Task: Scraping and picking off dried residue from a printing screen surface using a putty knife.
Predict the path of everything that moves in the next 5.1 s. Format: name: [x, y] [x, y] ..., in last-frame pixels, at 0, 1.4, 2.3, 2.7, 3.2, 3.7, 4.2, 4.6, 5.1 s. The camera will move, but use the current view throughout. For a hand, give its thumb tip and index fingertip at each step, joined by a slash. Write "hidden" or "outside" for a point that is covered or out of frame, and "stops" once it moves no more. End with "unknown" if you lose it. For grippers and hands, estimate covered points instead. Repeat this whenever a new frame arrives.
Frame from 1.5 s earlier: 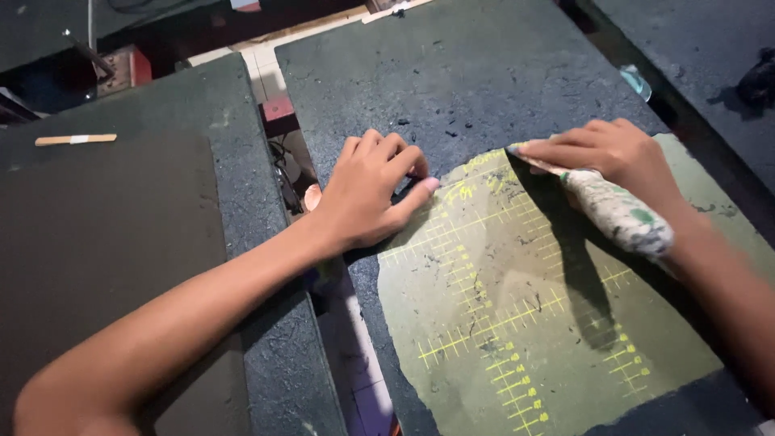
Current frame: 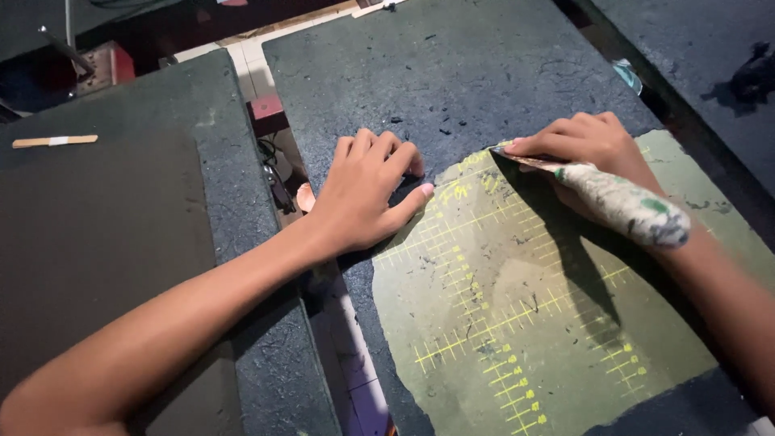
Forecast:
putty knife with paint-crusted white and green handle: [593, 191] [550, 246] [524, 254] [529, 246] [540, 234] [544, 226] [537, 227] [550, 220] [555, 218]
right hand: [540, 171]/[508, 153] [490, 201]/[455, 190] [471, 194]/[450, 183] [476, 195]/[453, 179] [478, 194]/[456, 182] [479, 195]/[461, 175] [479, 196]/[457, 178] [493, 185]/[465, 178] [486, 188]/[462, 178]

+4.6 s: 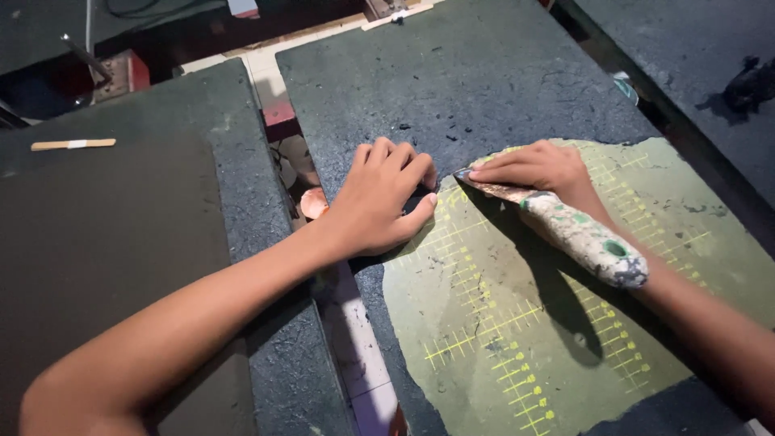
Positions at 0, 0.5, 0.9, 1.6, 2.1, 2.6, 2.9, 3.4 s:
putty knife with paint-crusted white and green handle: [553, 220] [557, 218] [555, 213] [549, 225] [597, 168] [640, 230] [634, 342] [553, 285]
left hand: [431, 200]/[423, 185] [429, 200]/[423, 185] [431, 200]/[423, 183] [432, 199]/[423, 186] [431, 202]/[424, 187] [439, 202]/[426, 189] [444, 203]/[432, 192] [448, 203]/[430, 186]
right hand: [497, 187]/[471, 181] [491, 190]/[468, 181] [485, 184]/[466, 180] [488, 205]/[467, 183] [508, 162]/[491, 155] [576, 236]/[581, 212] [559, 398]/[536, 348] [545, 383]/[535, 321]

